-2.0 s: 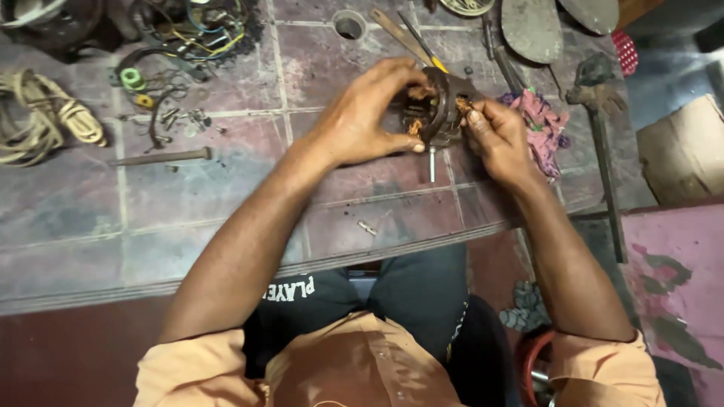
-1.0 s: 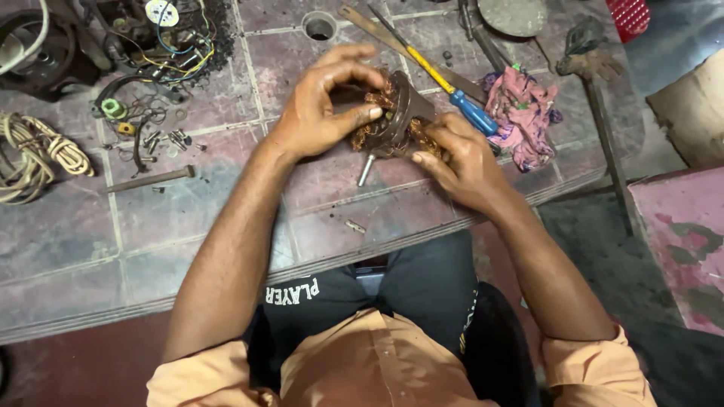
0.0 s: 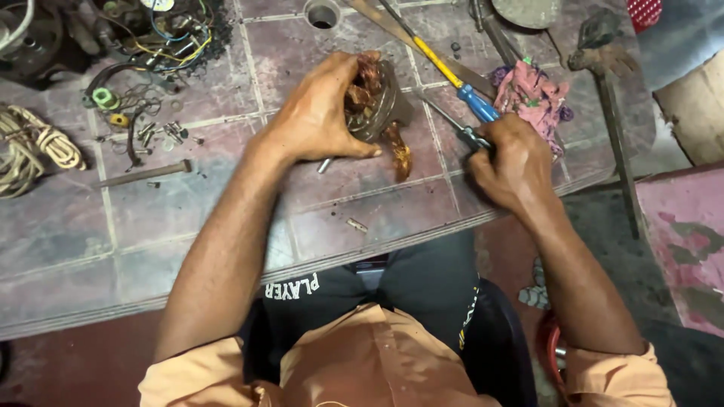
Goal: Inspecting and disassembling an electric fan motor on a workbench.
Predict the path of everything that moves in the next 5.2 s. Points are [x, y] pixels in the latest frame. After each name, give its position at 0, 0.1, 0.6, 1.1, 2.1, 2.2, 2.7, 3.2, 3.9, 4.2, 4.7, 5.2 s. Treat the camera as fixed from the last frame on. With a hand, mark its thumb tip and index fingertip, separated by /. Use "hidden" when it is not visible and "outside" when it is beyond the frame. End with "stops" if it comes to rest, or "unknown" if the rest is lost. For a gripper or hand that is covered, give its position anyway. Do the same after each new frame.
fan motor stator with copper windings: [374, 99] [368, 97] [375, 97] [377, 98] [370, 100] [372, 102] [370, 105] [369, 104] [375, 114] [389, 105] [405, 110] [403, 104]
black-handled flat screwdriver: [462, 129] [470, 129] [466, 143] [450, 138] [437, 139] [443, 129] [431, 151] [479, 117] [369, 85] [394, 87] [431, 79] [439, 103]
left hand: [377, 148]/[369, 67] [370, 154]/[353, 73] [394, 141]/[373, 69] [395, 142]/[372, 69] [378, 144]/[367, 70] [379, 148]/[370, 68] [369, 153]/[372, 70] [393, 137]/[355, 122] [387, 122]/[371, 104] [385, 125]/[377, 118] [386, 108]/[375, 99] [405, 115]/[405, 93]
right hand: [483, 152]/[483, 133] [498, 148]/[490, 133] [485, 159]/[481, 133] [475, 153]/[464, 134] [468, 164]/[450, 142] [487, 154]/[452, 133] [443, 176]/[437, 158] [477, 157]/[484, 129] [382, 112]/[392, 94] [389, 109]/[413, 98] [417, 96]/[431, 100] [431, 109]/[434, 89]

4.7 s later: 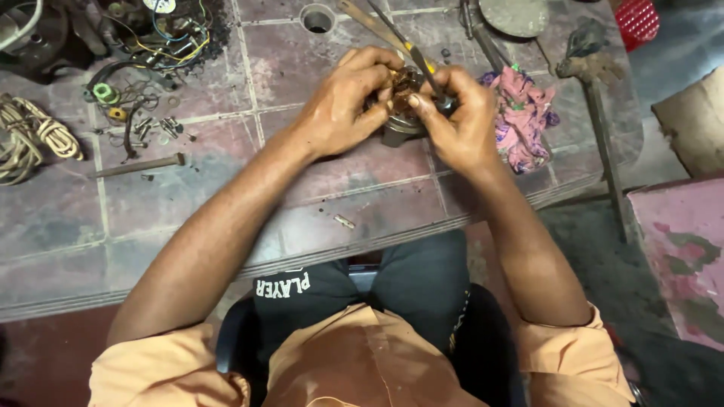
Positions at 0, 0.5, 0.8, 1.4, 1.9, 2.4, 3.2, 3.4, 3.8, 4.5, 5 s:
black-handled flat screwdriver: [430, 79] [437, 103] [434, 102] [440, 91] [426, 135] [447, 92] [443, 100] [448, 89] [422, 99] [418, 75] [435, 98]
left hand: [385, 106]/[375, 97] [404, 114]/[404, 92] [404, 117]/[405, 108] [396, 119]/[384, 114] [378, 74]/[374, 70] [403, 126]/[390, 103] [385, 112]/[389, 103] [384, 107]/[386, 97] [396, 118]/[389, 112] [389, 143]/[384, 145] [376, 106]/[374, 68]
right hand: [416, 95]/[430, 100] [429, 108]/[433, 89] [426, 113]/[426, 95] [431, 100]/[433, 95] [418, 114]/[421, 112] [416, 111]/[420, 109] [415, 118]/[423, 104] [416, 113]/[422, 99] [416, 105]/[419, 102] [415, 96]/[420, 97] [416, 100]/[426, 100]

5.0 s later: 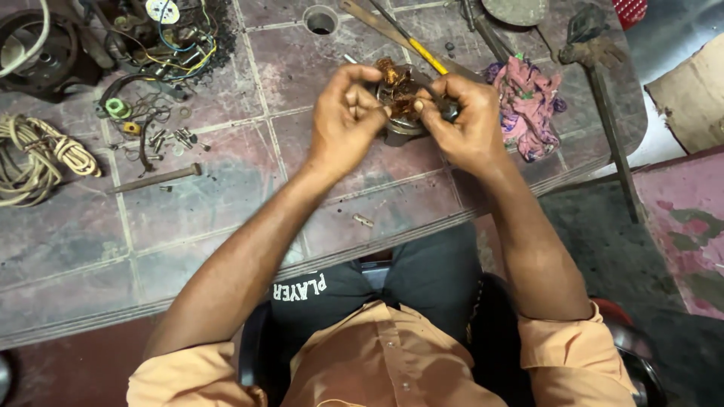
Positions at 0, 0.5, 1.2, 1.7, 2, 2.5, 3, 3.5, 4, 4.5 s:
fan motor stator with copper windings: [404, 105] [408, 113] [407, 120] [417, 123] [414, 116] [402, 113] [404, 118] stops
black-handled flat screwdriver: [438, 99] [453, 126] [434, 156] [444, 120] [468, 134] [470, 99] [456, 140] [499, 79] [471, 86] [506, 85]
left hand: [379, 111]/[375, 74] [385, 111]/[393, 101] [394, 122]/[390, 115] [414, 141]/[413, 135] [392, 112]/[395, 103] [403, 142]/[402, 118] [412, 130]/[405, 117] [400, 119]/[393, 114] [418, 125]/[411, 117] [392, 96]/[390, 96]
right hand: [419, 102]/[429, 101] [426, 120]/[431, 112] [422, 134]/[421, 131] [430, 120]/[434, 116] [442, 123]/[446, 110] [437, 110]/[442, 98] [425, 128]/[431, 112] [457, 104]/[453, 97] [437, 109]/[437, 100] [454, 111]/[458, 111]

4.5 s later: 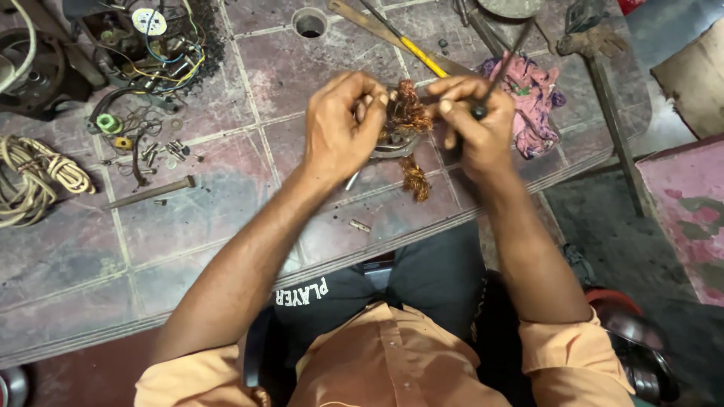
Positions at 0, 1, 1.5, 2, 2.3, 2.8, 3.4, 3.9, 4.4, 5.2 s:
fan motor stator with copper windings: [397, 121] [396, 119] [397, 117] [397, 123] [394, 122] [391, 127] [370, 120] [368, 128] [371, 125] [361, 117]
black-handled flat screwdriver: [496, 81] [467, 108] [463, 116] [476, 125] [432, 130] [424, 134] [445, 160] [394, 140] [412, 140] [470, 78]
left hand: [380, 98]/[378, 98] [417, 152]/[394, 134] [409, 150]/[396, 134] [402, 164]/[391, 127] [401, 165]/[389, 119] [379, 173]/[388, 138] [368, 177]/[353, 132] [366, 170]/[370, 132] [368, 168]/[356, 132] [360, 153]/[351, 101]
right hand: [444, 109]/[448, 109] [425, 135]/[432, 110] [423, 136]/[431, 108] [447, 140]/[449, 110] [406, 142]/[433, 132] [415, 140]/[431, 127] [409, 160]/[431, 118] [386, 140]/[384, 121] [376, 146]/[392, 99] [437, 94]/[446, 76]

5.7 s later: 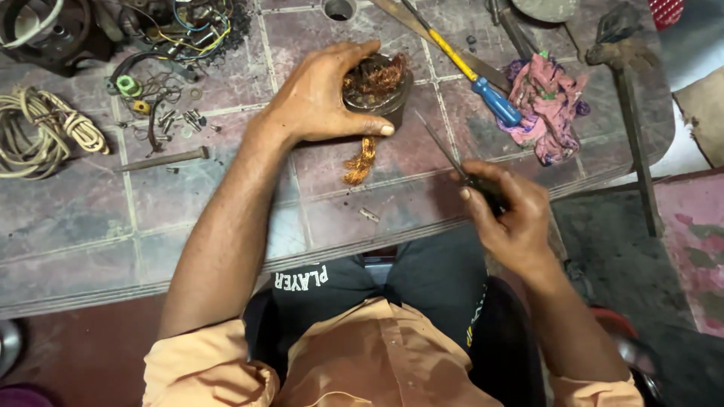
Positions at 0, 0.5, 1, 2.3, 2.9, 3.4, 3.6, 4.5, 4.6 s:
fan motor stator with copper windings: [376, 90] [379, 94] [380, 103] [342, 68] [380, 64] [388, 77] [388, 83] [387, 87] [394, 89]
black-handled flat screwdriver: [457, 167] [440, 152] [444, 148] [366, 68] [440, 133] [439, 147] [435, 146] [420, 106] [419, 76]
left hand: [385, 135]/[373, 40] [385, 138]/[373, 45] [378, 142]/[392, 57] [353, 87]/[345, 61] [399, 101]/[350, 26] [403, 122]/[360, 34] [392, 134]/[391, 24] [398, 121]/[373, 46] [399, 131]/[371, 49]
right hand: [469, 188]/[467, 161] [458, 176]/[451, 159] [475, 177]/[450, 155] [373, 98]/[378, 73] [454, 158]/[454, 136] [449, 174]/[442, 142] [449, 177]/[440, 142] [425, 146]/[427, 107] [427, 116]/[426, 81]

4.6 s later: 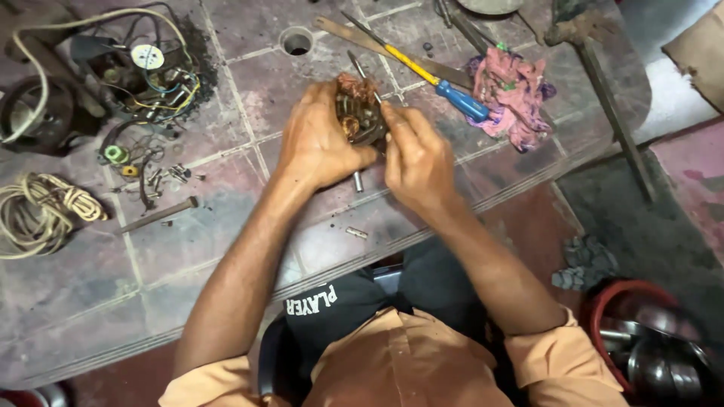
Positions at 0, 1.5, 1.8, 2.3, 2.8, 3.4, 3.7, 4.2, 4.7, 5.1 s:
fan motor stator with copper windings: [360, 113] [347, 107] [333, 118] [328, 122] [320, 124] [311, 116] [326, 125] [359, 129] [365, 126] [377, 160]
black-handled flat screwdriver: [378, 98] [415, 144] [419, 163] [402, 166] [397, 163] [372, 150] [334, 97] [433, 162] [451, 161] [435, 202]
left hand: [372, 151]/[332, 80] [363, 145]/[318, 74] [326, 162]/[333, 74] [334, 172]/[323, 76] [311, 167]/[312, 70] [307, 164]/[312, 69] [323, 166]/[320, 82] [349, 167]/[356, 82] [388, 177]/[334, 83] [375, 212]/[390, 95]
right hand: [394, 133]/[384, 102] [423, 151]/[424, 120] [433, 176]/[429, 160] [415, 181]/[409, 164] [411, 177]/[405, 161] [380, 166]/[377, 149] [351, 125]/[351, 108] [442, 191]/[455, 166] [463, 194]/[476, 165] [458, 225]/[453, 200]

